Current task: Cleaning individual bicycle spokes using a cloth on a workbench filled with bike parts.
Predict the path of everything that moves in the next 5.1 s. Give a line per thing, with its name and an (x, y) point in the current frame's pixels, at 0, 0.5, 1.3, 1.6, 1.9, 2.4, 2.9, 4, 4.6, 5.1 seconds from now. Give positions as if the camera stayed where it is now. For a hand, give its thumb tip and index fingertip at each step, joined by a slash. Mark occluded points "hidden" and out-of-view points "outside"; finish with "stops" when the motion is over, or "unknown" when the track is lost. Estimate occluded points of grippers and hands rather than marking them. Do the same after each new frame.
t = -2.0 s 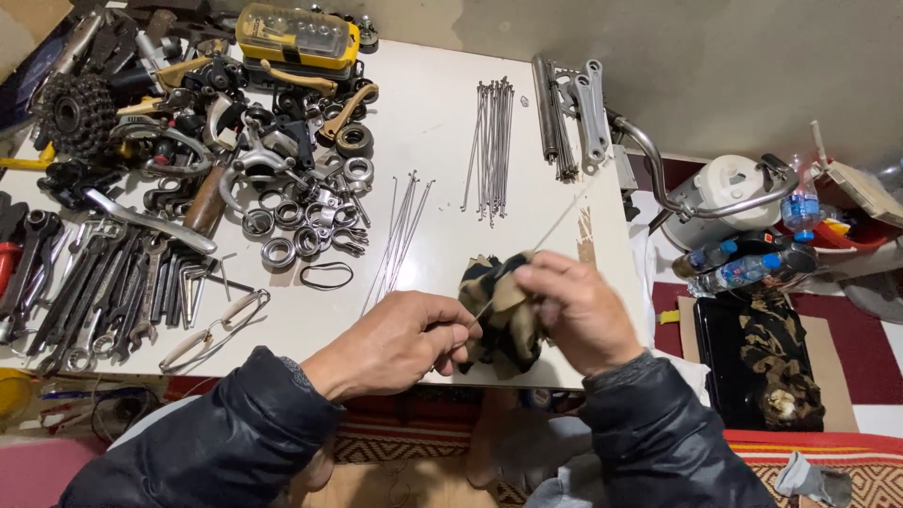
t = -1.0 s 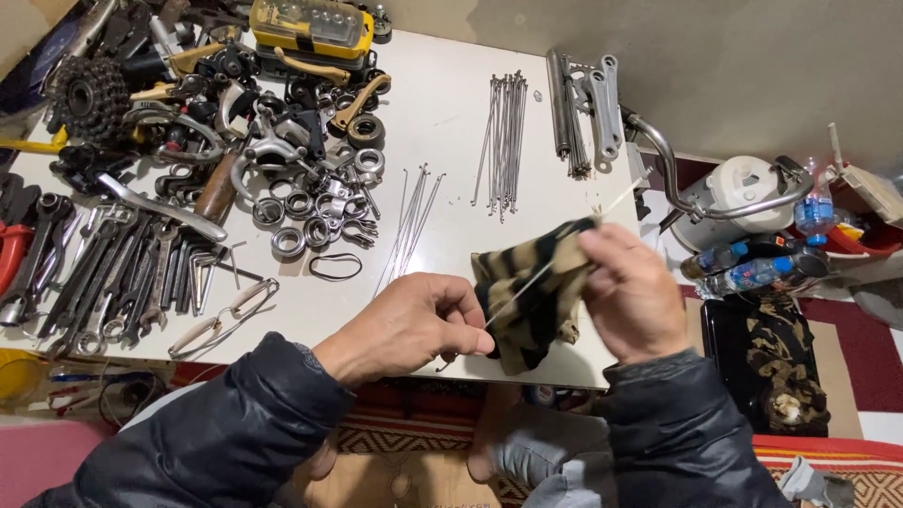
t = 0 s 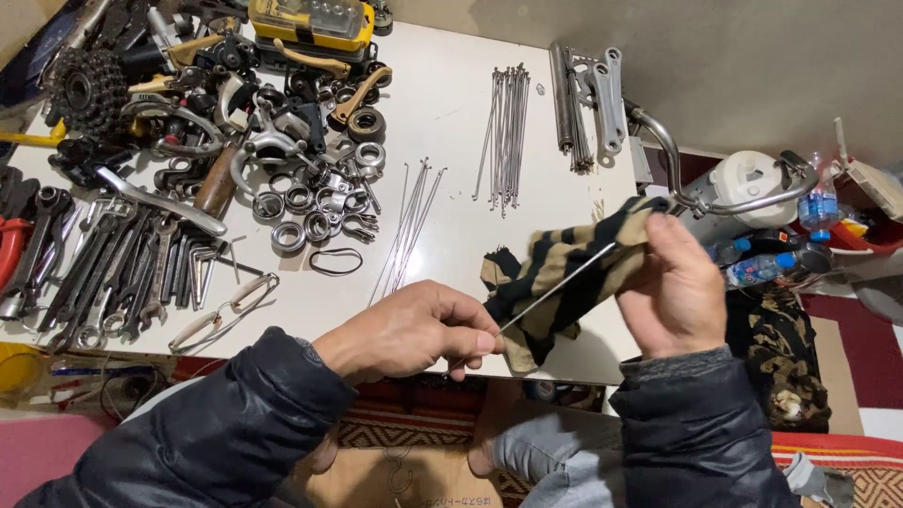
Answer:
black and tan striped cloth: (567, 279) (526, 298) (533, 298) (573, 271) (535, 277) (496, 268) (540, 247) (502, 253) (592, 230) (545, 238)
single silver bicycle spoke: (578, 271) (569, 231) (559, 226) (594, 196) (599, 172) (574, 199) (550, 207) (541, 165) (554, 242) (547, 250)
left hand: (497, 345)/(499, 354) (490, 304)/(491, 300) (505, 292)/(507, 286) (527, 278)/(533, 274) (512, 269)/(525, 269) (497, 267)/(507, 281) (470, 283)/(477, 281) (486, 251)/(496, 248) (505, 292)/(495, 296) (507, 282)/(506, 285)
right hand: (650, 215)/(639, 220) (552, 240)/(551, 251) (543, 309)/(553, 315) (639, 237)/(625, 239) (556, 261)/(555, 248) (529, 235)/(508, 242) (577, 171)/(556, 179) (513, 196)/(495, 217) (637, 169)/(621, 193) (592, 177)/(593, 207)

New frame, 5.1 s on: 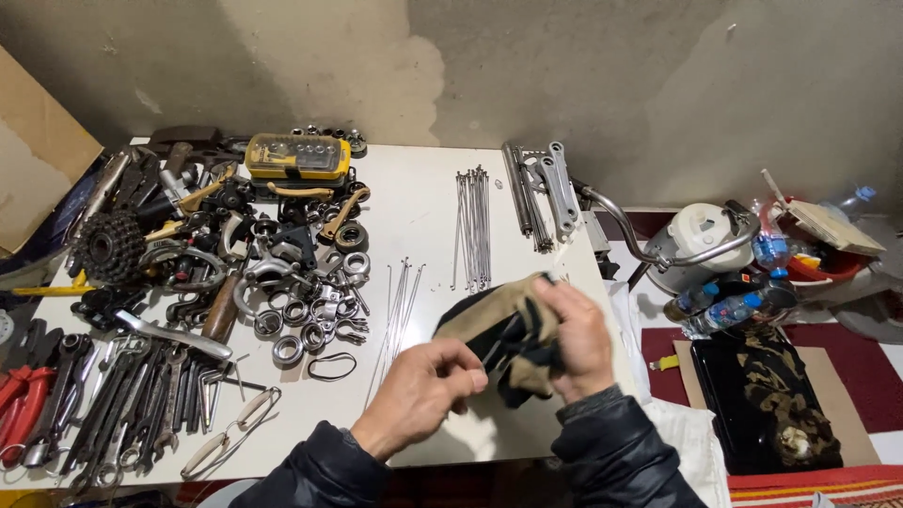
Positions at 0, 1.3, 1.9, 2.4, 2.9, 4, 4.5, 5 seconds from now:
black and tan striped cloth: (511, 336) (542, 328) (512, 329) (499, 339) (500, 335) (529, 323) (550, 313) (558, 312)
single silver bicycle spoke: (514, 347) (512, 361) (513, 353) (503, 315) (494, 347) (512, 350) (529, 353) (531, 351)
left hand: (483, 381)/(482, 383) (496, 390)/(500, 390) (487, 386)/(498, 387) (469, 367)/(472, 366) (477, 380)/(487, 383) (481, 392)/(489, 405) (485, 410)/(483, 424) (491, 410)/(485, 421)
right hand: (542, 279)/(545, 306) (563, 275)/(537, 277) (544, 278)/(532, 294) (522, 293)/(512, 310) (533, 285)/(523, 298) (569, 277)/(567, 297) (601, 273)/(586, 269) (602, 272)/(589, 270)

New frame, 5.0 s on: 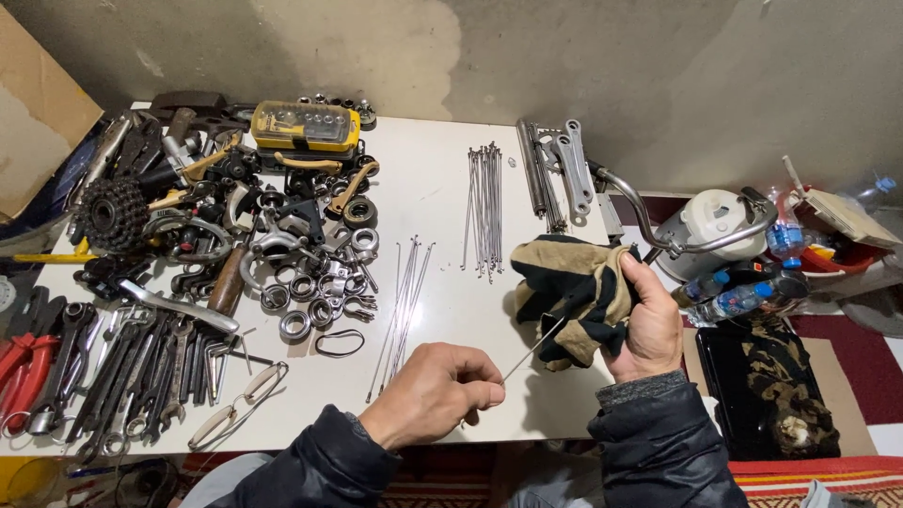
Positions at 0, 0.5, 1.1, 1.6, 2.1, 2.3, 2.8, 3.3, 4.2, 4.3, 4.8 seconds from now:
black and tan striped cloth: (576, 296) (535, 319) (574, 298) (517, 338) (571, 300) (574, 307) (515, 342) (570, 304) (569, 305) (569, 305) (559, 313)
single silver bicycle spoke: (547, 334) (529, 309) (546, 335) (514, 312) (546, 335) (541, 339) (527, 297) (538, 354) (546, 357) (546, 359) (539, 339)
left hand: (505, 393)/(499, 403) (494, 368)/(480, 369) (506, 392)/(500, 406) (492, 357)/(487, 366) (499, 391)/(512, 398) (494, 387)/(506, 390) (487, 361)/(482, 367) (506, 410)/(512, 426) (519, 410)/(524, 419) (520, 411)/(522, 423) (515, 391)/(500, 395)
right hand: (624, 256)/(610, 254) (563, 271)/(539, 283) (620, 257)/(606, 255) (530, 296)/(515, 305) (620, 260)/(603, 261) (610, 264)/(592, 263) (521, 302)/(530, 322) (609, 265)/(600, 261) (622, 268)/(608, 265) (620, 268)/(608, 266) (606, 273)/(606, 276)

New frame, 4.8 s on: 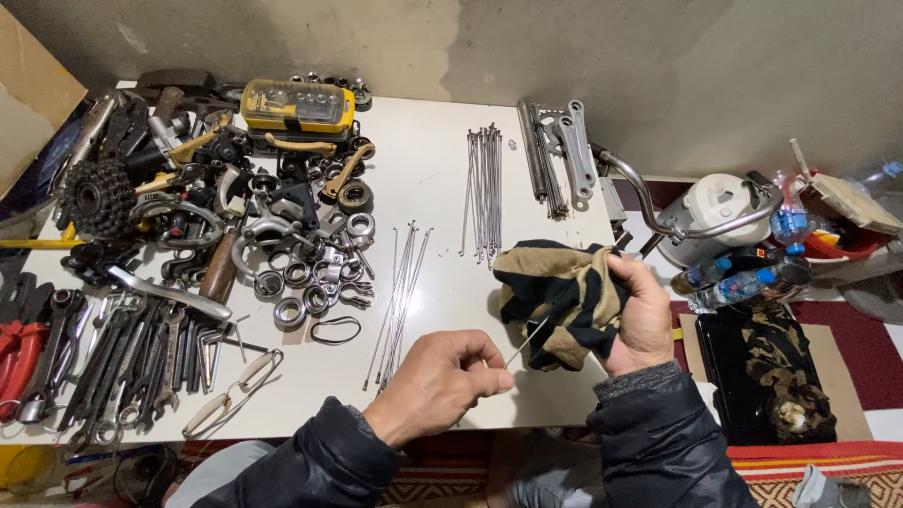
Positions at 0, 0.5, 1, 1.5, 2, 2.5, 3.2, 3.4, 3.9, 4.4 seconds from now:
black and tan striped cloth: (560, 301) (583, 294) (549, 306) (529, 328) (549, 314) (522, 340) (551, 316) (511, 343) (591, 291) (517, 348)
single silver bicycle spoke: (539, 327) (558, 326) (549, 296) (532, 302) (562, 283) (545, 267) (544, 294) (554, 244) (571, 289) (570, 249)
left hand: (514, 380)/(498, 384) (520, 374)/(522, 394) (489, 349)/(488, 374) (496, 344)/(510, 361) (503, 357)/(501, 363) (503, 342)/(514, 344) (494, 335)/(505, 336) (496, 326)/(507, 331) (493, 348)/(503, 356) (494, 327)/(497, 328)
right hand: (609, 259)/(609, 262) (631, 253)/(620, 251) (593, 262)/(585, 264) (551, 283)/(552, 294) (582, 267)/(579, 274) (530, 303)/(533, 298) (569, 268)/(565, 261) (522, 306)/(519, 296) (628, 258)/(623, 252) (517, 304)/(512, 295)

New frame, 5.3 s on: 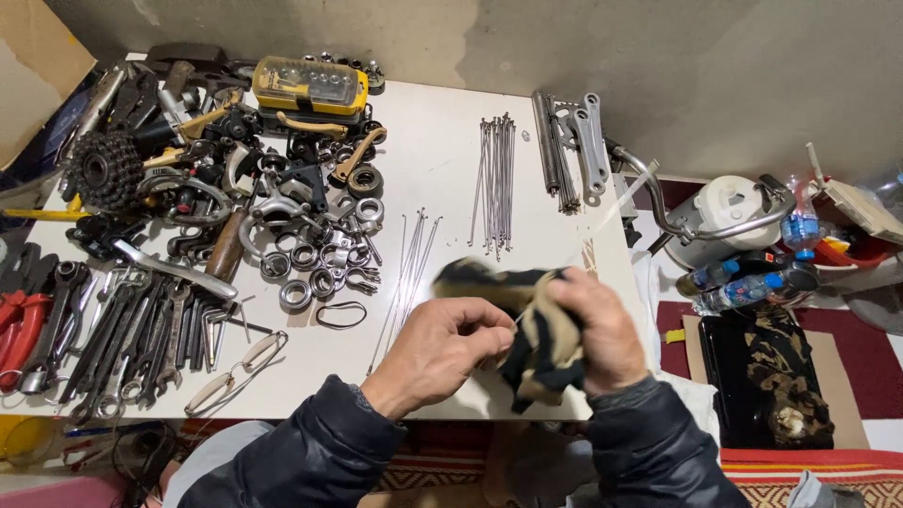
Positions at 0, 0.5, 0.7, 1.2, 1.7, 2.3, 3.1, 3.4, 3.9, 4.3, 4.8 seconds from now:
black and tan striped cloth: (533, 327) (586, 287) (588, 294) (512, 330) (595, 270) (498, 330) (576, 294) (500, 338) (606, 284) (512, 334) (616, 287)
single silver bicycle spoke: (573, 254) (555, 321) (576, 249) (555, 239) (547, 323) (553, 246) (530, 311) (544, 250) (562, 313) (549, 256) (571, 306)
left hand: (510, 334)/(515, 334) (518, 366)/(517, 379) (507, 337)/(513, 338) (500, 312)/(515, 309) (505, 357)/(507, 373) (495, 319)/(494, 316) (490, 339)/(493, 341) (486, 323)/(487, 324) (509, 365)/(515, 380) (492, 340)/(505, 358) (511, 363)/(501, 370)
right hand: (548, 288)/(548, 285) (636, 249)/(629, 254) (620, 260)/(612, 231) (521, 298)/(520, 282) (610, 255)/(598, 225) (516, 310)/(504, 293) (585, 250)/(560, 241) (519, 314)/(503, 301) (651, 242)/(611, 230) (533, 303)/(515, 309) (657, 243)/(631, 238)

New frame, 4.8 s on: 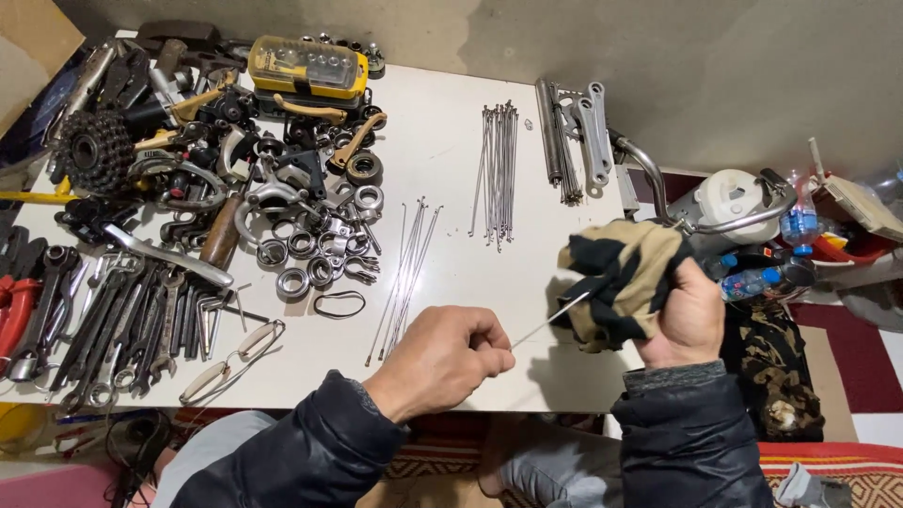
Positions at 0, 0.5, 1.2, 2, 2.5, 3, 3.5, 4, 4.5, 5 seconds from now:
black and tan striped cloth: (621, 282) (526, 323) (568, 286) (483, 279) (504, 336) (562, 320) (516, 337) (598, 301) (577, 302) (545, 320)
single silver bicycle spoke: (576, 301) (564, 250) (525, 278) (467, 254) (540, 256) (616, 260) (590, 248) (572, 283) (577, 284) (545, 291)
left hand: (514, 358)/(503, 364) (502, 339)/(499, 339) (509, 333)/(511, 338) (520, 358)/(509, 370) (478, 283)/(465, 271) (479, 308)/(487, 300) (498, 312)/(512, 303) (486, 336)/(489, 333) (491, 344)/(502, 348) (491, 333)/(492, 329)
right hand: (664, 238)/(637, 233) (557, 307)/(534, 278) (597, 263)/(588, 251) (496, 327)/(493, 296) (538, 301)/(532, 285) (572, 282)/(559, 270) (533, 265)/(506, 258) (634, 248)/(602, 238) (621, 248)/(597, 242) (560, 249)/(520, 251)

